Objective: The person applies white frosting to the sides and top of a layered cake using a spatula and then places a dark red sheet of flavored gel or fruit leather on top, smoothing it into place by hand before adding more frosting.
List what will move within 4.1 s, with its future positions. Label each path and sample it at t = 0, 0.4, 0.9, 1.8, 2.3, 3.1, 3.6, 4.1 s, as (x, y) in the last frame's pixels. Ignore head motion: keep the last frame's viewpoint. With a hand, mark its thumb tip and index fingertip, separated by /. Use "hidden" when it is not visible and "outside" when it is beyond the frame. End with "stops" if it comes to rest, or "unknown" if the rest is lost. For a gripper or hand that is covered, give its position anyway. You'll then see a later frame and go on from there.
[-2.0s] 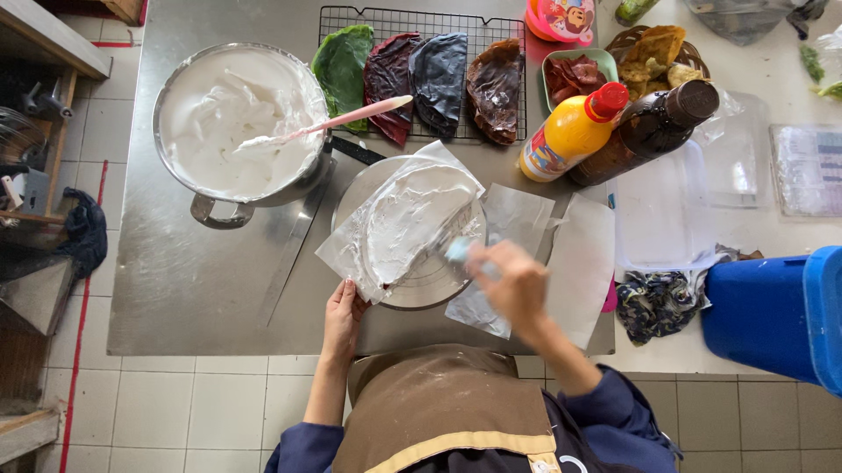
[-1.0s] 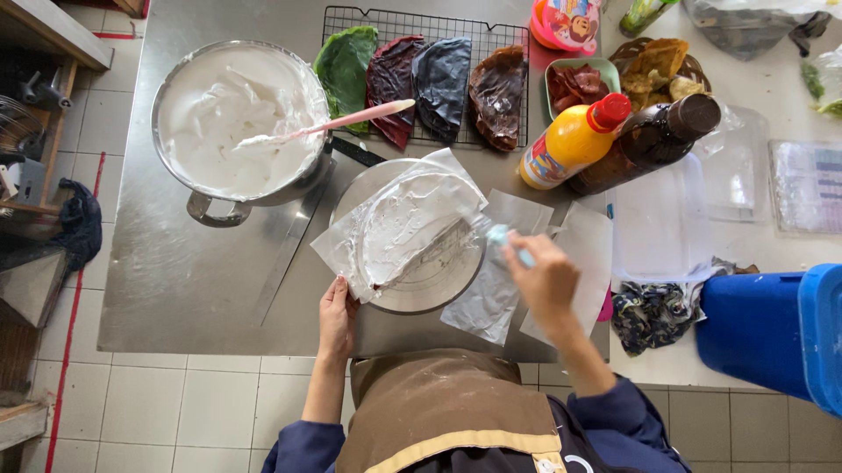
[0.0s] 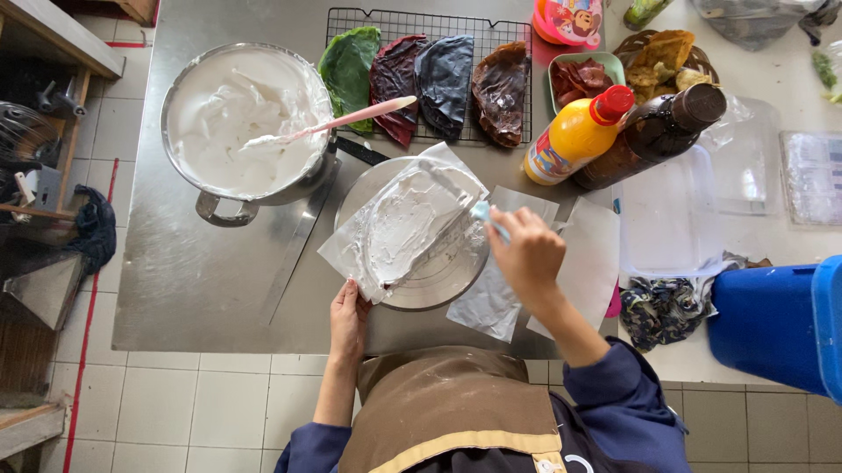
offset spatula with light blue handle: (478, 209) (428, 262) (447, 270) (374, 182) (365, 193) (498, 150) (525, 203) (525, 209)
metal pot of white frosting: (247, 126) (247, 126) (247, 126) (247, 126) (247, 126) (251, 132) (231, 135) (232, 142)
half-round frosted cake on plastic sheet: (412, 219) (413, 220) (414, 223) (395, 236) (431, 227) stops
round metal cake turntable: (412, 234) (412, 236) (412, 237) (415, 242) (406, 238) (429, 244) stops
left hand: (349, 283)/(365, 278) (346, 281)/(363, 278) (347, 280)/(363, 278) (345, 297)/(364, 290) (328, 290)/(346, 287) (276, 214)/(214, 198) (258, 217)/(221, 218) (310, 264)/(275, 267)
right hand: (488, 223)/(493, 215) (453, 267)/(456, 258) (468, 281)/(471, 273) (407, 208)/(401, 185) (397, 207)/(392, 193) (514, 172)/(502, 181) (531, 233)/(542, 221) (498, 159)/(498, 156)

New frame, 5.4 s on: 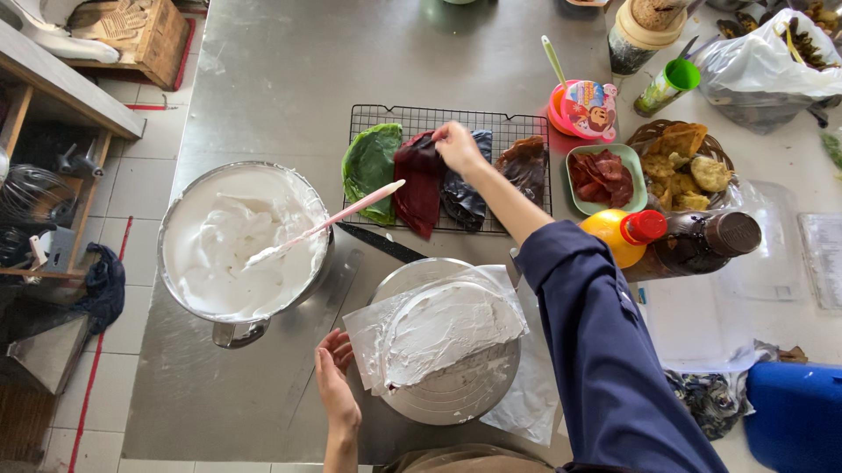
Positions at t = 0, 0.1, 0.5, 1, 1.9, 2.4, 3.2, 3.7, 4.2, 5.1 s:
dark red half-round sheet: (420, 158) (426, 151) (445, 103) (456, 286) (464, 402) (503, 401) (460, 382) (382, 333) (337, 324) (446, 318)
dark red half-round sheet: hidden hidden hidden hidden hidden hidden (511, 349) (478, 249) (456, 150) (428, 202)
left hand: (318, 349)/(341, 330) (316, 348)/(337, 330) (325, 349)/(327, 332) (399, 321)/(423, 289) (418, 426)/(445, 367) (493, 462)/(492, 387) (387, 381)/(412, 366) (315, 350)/(334, 333) (277, 328)/(291, 319) (362, 329)/(381, 314)
right hand: (436, 144)/(434, 137) (438, 129)/(437, 122) (456, 60)/(454, 51) (469, 237)/(455, 209) (524, 402)/(535, 373) (527, 406)/(517, 392) (567, 332)/(553, 331) (524, 209)/(511, 212) (460, 132)/(452, 131) (469, 317)/(480, 301)

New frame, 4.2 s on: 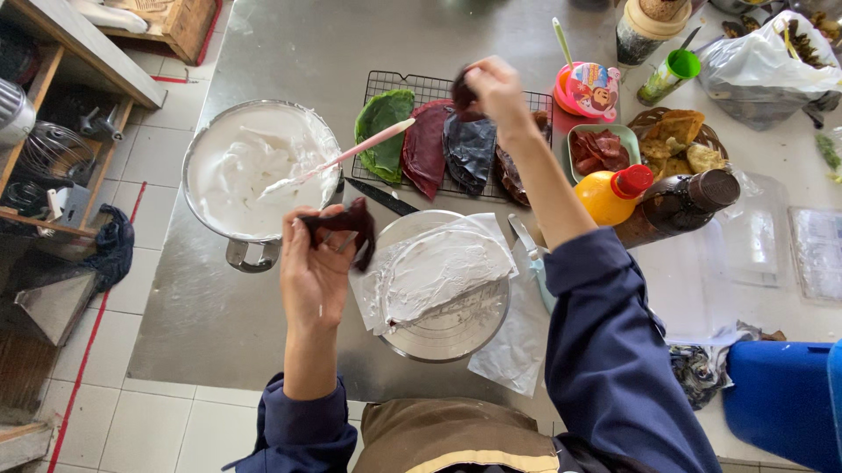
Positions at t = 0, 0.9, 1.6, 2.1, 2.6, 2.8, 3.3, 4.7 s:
dark red half-round sheet: (347, 226) (447, 229) (457, 264) (445, 277) (448, 292) (450, 282) (453, 287) (446, 293)
dark red half-round sheet: (466, 92) (432, 134) stops
left hand: (293, 223)/(307, 215) (370, 236)/(388, 223) (428, 274)/(432, 264) (413, 274)/(415, 268) (414, 285)/(417, 277) (414, 281)/(415, 272) (412, 289)/(412, 280) (411, 294)/(411, 283)
right hand: (471, 72)/(463, 72) (468, 227)/(479, 214) (484, 275)/(470, 247) (477, 272)/(468, 254) (476, 275)/(480, 270) (480, 268)/(483, 266) (493, 268)/(500, 265) (475, 279)/(480, 274)

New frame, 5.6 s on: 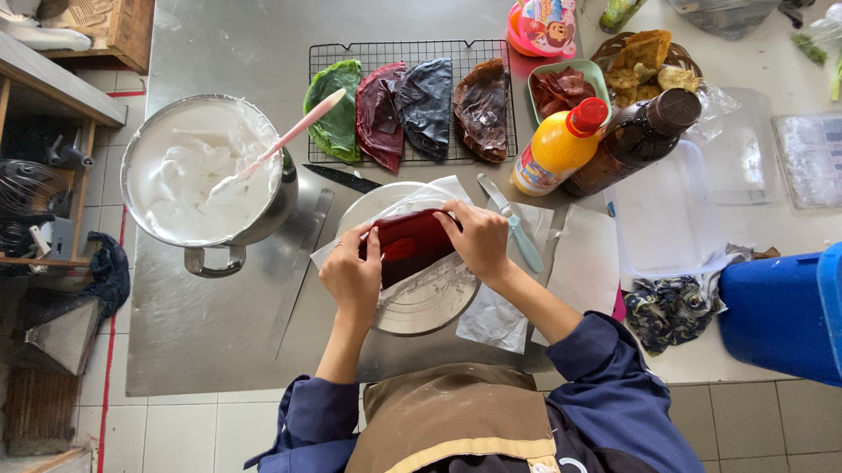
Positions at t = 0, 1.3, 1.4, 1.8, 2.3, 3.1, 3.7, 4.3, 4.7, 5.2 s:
dark red half-round sheet: (410, 244) (410, 237) (410, 237) (413, 238) (405, 238) (417, 232) (399, 231) (408, 240) (410, 240) (405, 261)
half-round frosted cake on plastic sheet: (407, 242) (407, 242) (407, 242) (407, 242) (406, 244) (410, 240) (403, 242) (410, 246) (413, 249) (411, 259)
left hand: (373, 232)/(370, 226) (369, 227)/(354, 216) (368, 228)/(353, 214) (368, 232)/(352, 213) (363, 233)/(357, 214) (428, 257)/(417, 215) (446, 283)/(431, 238) (420, 278)/(389, 240) (402, 260)/(383, 226) (389, 242)/(374, 210)
right hand: (436, 214)/(447, 211) (423, 203)/(449, 166) (423, 204)/(448, 162) (438, 195)/(452, 156) (442, 255)/(440, 222) (450, 248)/(454, 213) (438, 260)/(435, 223) (422, 294)/(414, 259) (409, 288)/(401, 248) (408, 256)/(405, 219)

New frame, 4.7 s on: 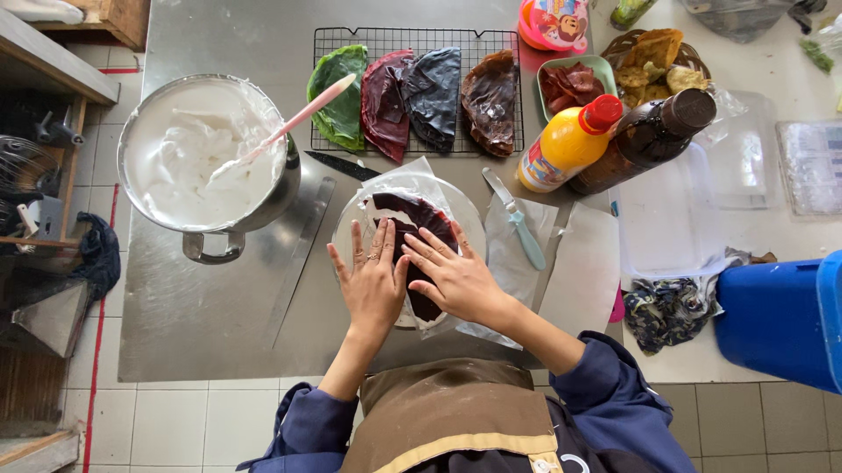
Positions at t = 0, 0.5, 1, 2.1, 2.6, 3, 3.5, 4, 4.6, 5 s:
dark red half-round sheet: (416, 236) (409, 258) (410, 256) (418, 236) (418, 234) (415, 234) (416, 234) (412, 233) (406, 239) (372, 232)
half-round frosted cake on plastic sheet: (416, 244) (412, 255) (414, 253) (419, 241) (417, 239) (416, 238) (415, 238) (412, 237) (408, 242) (386, 239)
left hand: (407, 256)/(388, 222) (394, 238)/(380, 204) (399, 236)/(387, 206) (314, 253)/(334, 228) (312, 256)/(325, 227) (340, 247)/(323, 227) (372, 260)/(326, 222) (369, 264)/(325, 226) (367, 268)/(321, 225) (339, 260)/(310, 234)
right hand: (413, 285)/(406, 244) (413, 253)/(411, 215) (411, 253)/(408, 215) (382, 300)/(366, 267) (379, 308)/(361, 272) (394, 287)/(380, 247) (399, 282)/(389, 243) (400, 305)/(386, 264) (432, 283)/(431, 238) (400, 225)/(387, 180)

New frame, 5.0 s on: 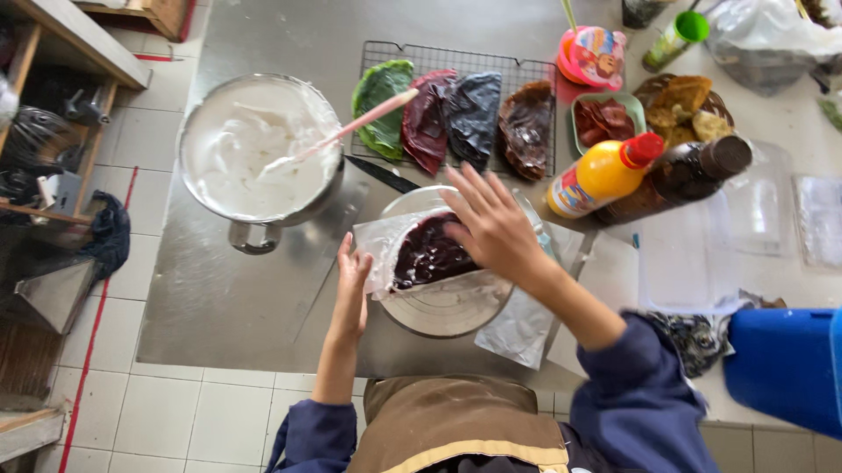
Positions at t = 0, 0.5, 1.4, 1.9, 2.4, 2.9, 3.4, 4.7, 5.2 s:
offset spatula with light blue handle: (537, 231) (537, 231) (537, 231) (537, 231) (537, 231) (537, 231) hidden (458, 261) (445, 287)
metal pot of white frosting: (261, 151) (272, 160) (300, 166) (282, 160) stops
pink silicone spatula: (342, 131) (332, 144) (369, 187) (451, 217) (504, 258) (462, 184) (378, 156) stops
half-round frosted cake on plastic sheet: (434, 251) (434, 251) (434, 251) (434, 251) (430, 235) (437, 233) (438, 239) (430, 227) (433, 227)
round metal cake turntable: (443, 263) (443, 263) (443, 263) (443, 263) (431, 249) (433, 248) (436, 254) (432, 243) (434, 243)
left hand: (378, 259)/(348, 231) (286, 233)/(211, 218) (299, 245)/(242, 213) (330, 274)/(264, 269) (358, 268)/(382, 261) (365, 271)/(385, 266) (369, 274)/(365, 254) (378, 289)/(381, 269) (383, 290)/(386, 270)
right hand: (450, 232)/(445, 188) (363, 124)/(380, 113) (386, 166)/(405, 160) (488, 236)/(488, 235) (540, 288)/(541, 286) (503, 207)/(508, 199) (457, 118)/(454, 99) (471, 272)/(471, 255) (455, 299)/(458, 281)

